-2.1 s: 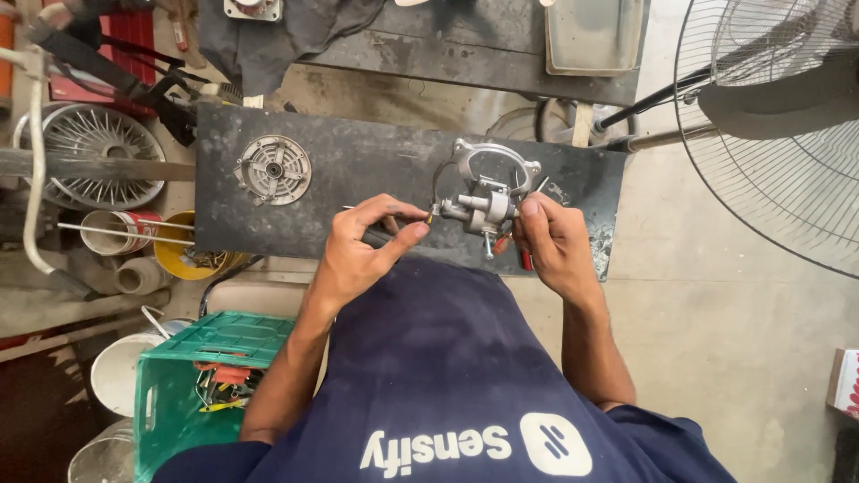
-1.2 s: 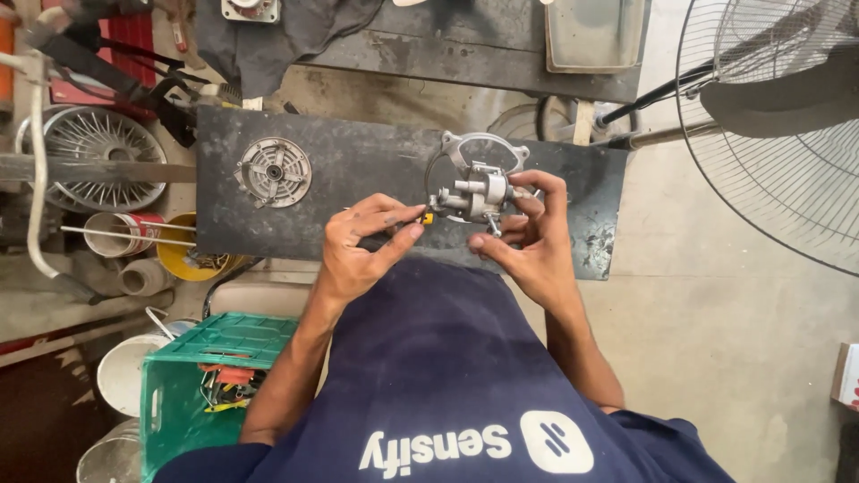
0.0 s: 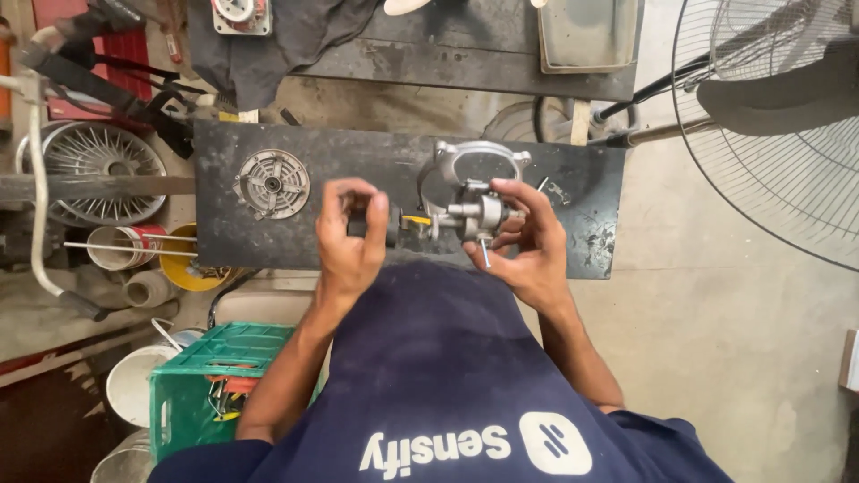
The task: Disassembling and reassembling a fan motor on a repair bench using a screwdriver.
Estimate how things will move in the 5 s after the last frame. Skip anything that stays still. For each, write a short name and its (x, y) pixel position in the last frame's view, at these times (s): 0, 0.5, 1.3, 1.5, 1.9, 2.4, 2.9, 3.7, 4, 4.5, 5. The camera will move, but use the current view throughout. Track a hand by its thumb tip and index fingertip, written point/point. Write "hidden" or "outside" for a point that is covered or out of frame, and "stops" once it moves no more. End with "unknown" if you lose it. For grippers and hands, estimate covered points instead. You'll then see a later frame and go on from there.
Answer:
silver motor end housing with gearbox: (479, 204) (461, 210) (474, 201) (457, 213) (471, 186) (477, 196) (468, 196) (479, 189) (480, 195) (461, 207) (457, 201)
left hand: (377, 195)/(372, 191) (349, 158)/(345, 152) (359, 183)/(343, 189) (348, 156)/(336, 161) (368, 235)/(361, 237) (405, 165)/(411, 161) (396, 214)/(392, 215) (423, 237)/(424, 222) (435, 237)/(431, 192) (430, 220)/(431, 208) (427, 221)/(427, 203)
right hand: (466, 246)/(501, 183) (459, 251)/(486, 195) (466, 241)/(499, 191) (452, 256)/(479, 188) (460, 225)/(492, 172) (463, 244)/(496, 178) (503, 198)/(477, 172) (510, 195)/(492, 172) (516, 202)/(498, 181) (490, 218)/(471, 197) (495, 204)/(475, 186)

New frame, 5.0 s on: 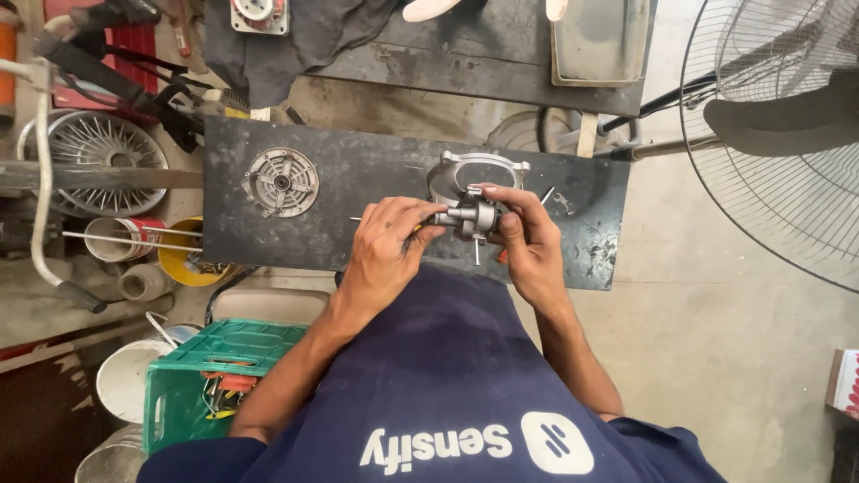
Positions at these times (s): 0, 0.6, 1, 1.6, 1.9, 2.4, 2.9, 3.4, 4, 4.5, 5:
silver motor end housing with gearbox: (474, 208) (454, 209) (430, 201) (424, 197) (469, 224) (460, 222) (449, 240) (494, 240) (493, 236) (514, 198) (481, 181)
left hand: (444, 227)/(444, 209) (417, 219)/(419, 213) (399, 220)/(399, 215) (393, 212)/(397, 207) (432, 243)/(439, 228) (443, 213)/(442, 203) (452, 250)/(465, 232) (451, 250)/(453, 225) (450, 243)/(441, 233) (458, 239)/(455, 228) (465, 229)/(465, 215)
right hand: (511, 213)/(491, 194) (483, 218)/(489, 191) (466, 226)/(466, 215) (408, 253)/(473, 193) (428, 258)/(527, 180) (451, 267)/(534, 205) (467, 321)/(429, 298) (518, 255)/(536, 272) (512, 256)/(531, 269) (513, 234)/(532, 232) (497, 205)/(493, 212)

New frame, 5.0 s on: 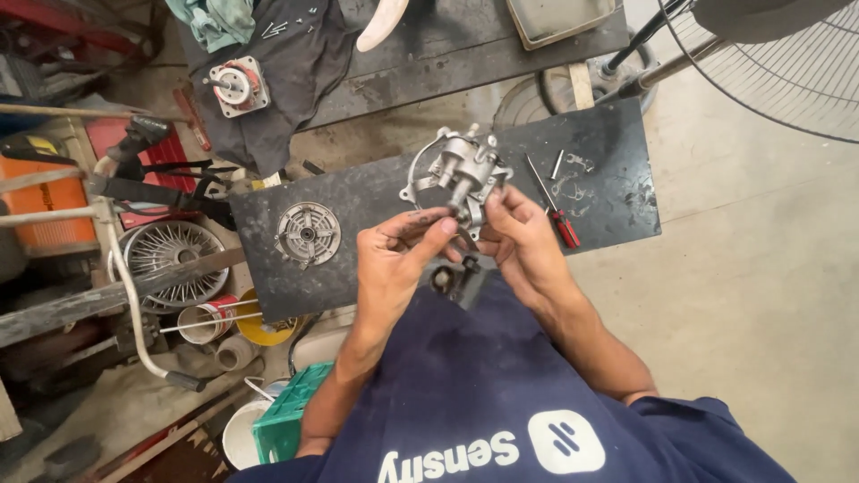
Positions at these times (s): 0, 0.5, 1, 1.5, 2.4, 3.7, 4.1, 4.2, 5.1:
silver motor end housing with gearbox: (459, 174) (449, 170) (417, 187) (437, 200) (433, 211) (444, 206) stops
stubby orange-handled screwdriver: (537, 226) (537, 226) (537, 226) (528, 224) (475, 225) (471, 187) stops
left hand: (455, 225)/(453, 212) (451, 214)/(432, 196) (416, 205)/(412, 197) (442, 223)/(443, 219) (433, 223)/(426, 209) (444, 201)/(438, 190) stops
right hand: (484, 191)/(485, 199) (459, 197)/(469, 196) (553, 222)/(574, 204) (517, 228)/(535, 214) (470, 232)/(471, 218) (455, 188)/(459, 165) (453, 187)/(456, 166) stops

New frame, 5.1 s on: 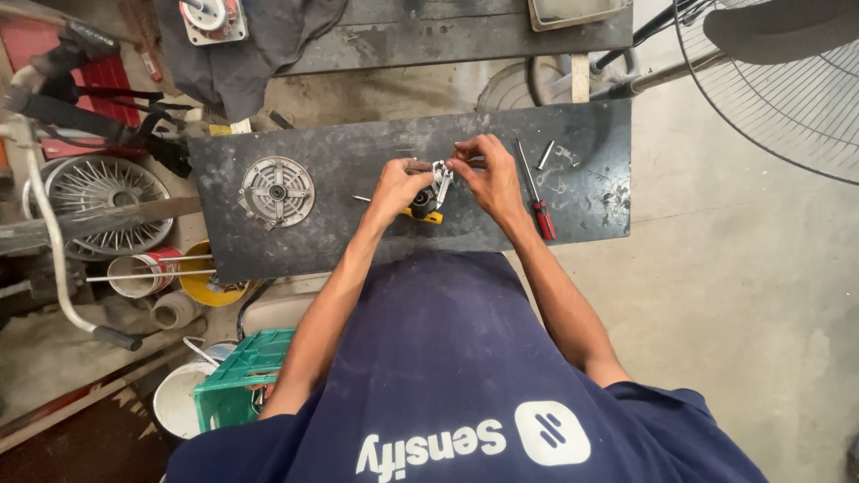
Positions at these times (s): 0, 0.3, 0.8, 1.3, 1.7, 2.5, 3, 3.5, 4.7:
stubby orange-handled screwdriver: (470, 162) (472, 161) (475, 161) (469, 172) (456, 175) (478, 185) stops
left hand: (441, 176)/(432, 165) (439, 176)/(432, 167) (445, 177)/(436, 168) (443, 183)/(437, 172) (436, 184)/(429, 174) (437, 185)/(431, 175) (457, 191)/(445, 182) stops
right hand: (447, 162)/(458, 148) (453, 162)/(462, 150) (459, 162)/(464, 150) (460, 173)/(452, 154) (449, 175)/(441, 161) (482, 166)/(474, 179) (460, 192)/(472, 185) (462, 189)/(472, 187) (464, 186)/(485, 190)

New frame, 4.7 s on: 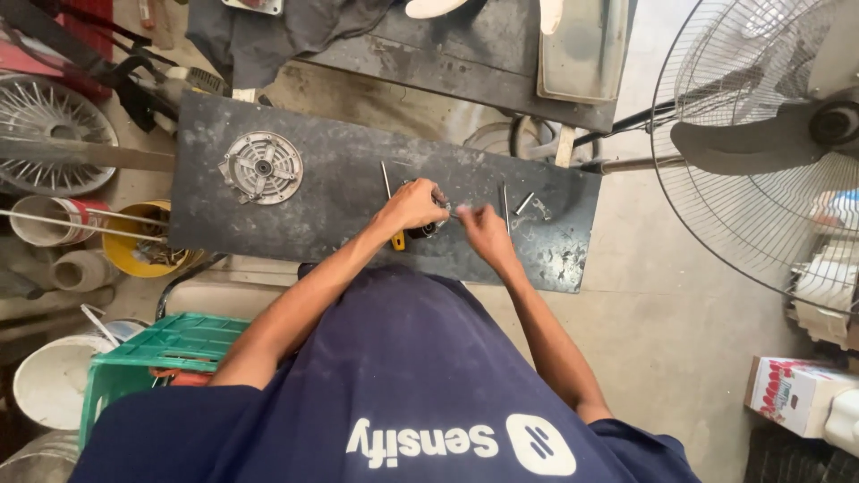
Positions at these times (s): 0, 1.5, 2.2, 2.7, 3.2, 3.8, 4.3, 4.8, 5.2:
silver motor end housing with gearbox: (434, 211) (445, 230) (430, 203) (437, 215) (442, 220) (477, 192) (486, 279) (524, 323) (537, 344)
stubby orange-handled screwdriver: (474, 215) (462, 218) (469, 217) hidden hidden hidden hidden (586, 278) (610, 296)
left hand: (453, 217)/(443, 204) (454, 226)/(454, 217) (439, 205)/(441, 206) (439, 198)/(434, 196) (445, 208)/(439, 195) (506, 238)/(491, 236) (495, 296)/(499, 229) (547, 340)/(523, 301) (562, 358)/(536, 322)
right hand: (457, 211)/(473, 220) (453, 220)/(456, 226) (464, 213)/(458, 224) (460, 212)/(465, 200) (463, 219)/(460, 202) (487, 197)/(486, 195) (509, 265)/(505, 255) (563, 293)/(564, 268) (581, 315)/(574, 300)

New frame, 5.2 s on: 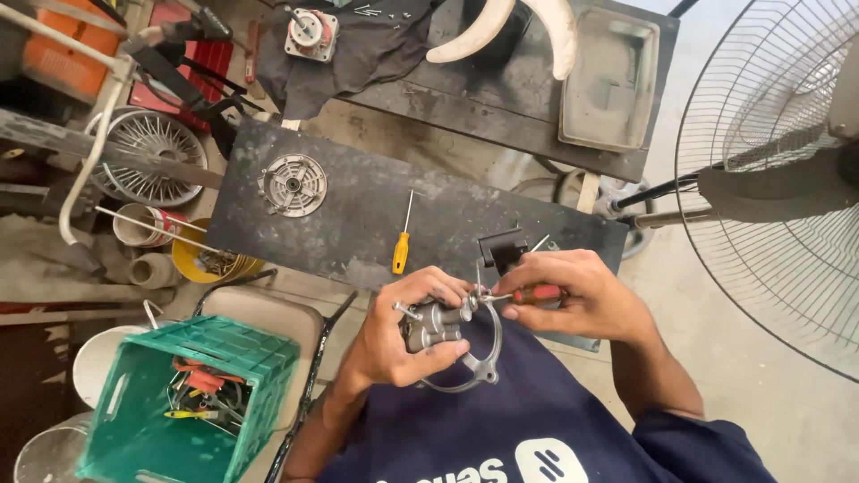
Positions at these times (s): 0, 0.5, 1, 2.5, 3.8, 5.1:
silver motor end housing with gearbox: (448, 331) (448, 333) (430, 333) (443, 335) (427, 338) (415, 315)
stubby orange-handled screwdriver: (536, 294) (533, 299) (492, 309) (495, 302) (491, 315) (495, 282)
left hand: (469, 347)/(455, 312) (468, 350)/(455, 315) (450, 345)/(436, 317) (467, 348)/(456, 318) (450, 350)/(435, 322) (435, 323)/(420, 299)
right hand: (502, 310)/(498, 295) (499, 314)/(493, 298) (484, 309)/(485, 314) (487, 287)/(490, 298) (485, 305)/(489, 316) (475, 308)/(479, 263)

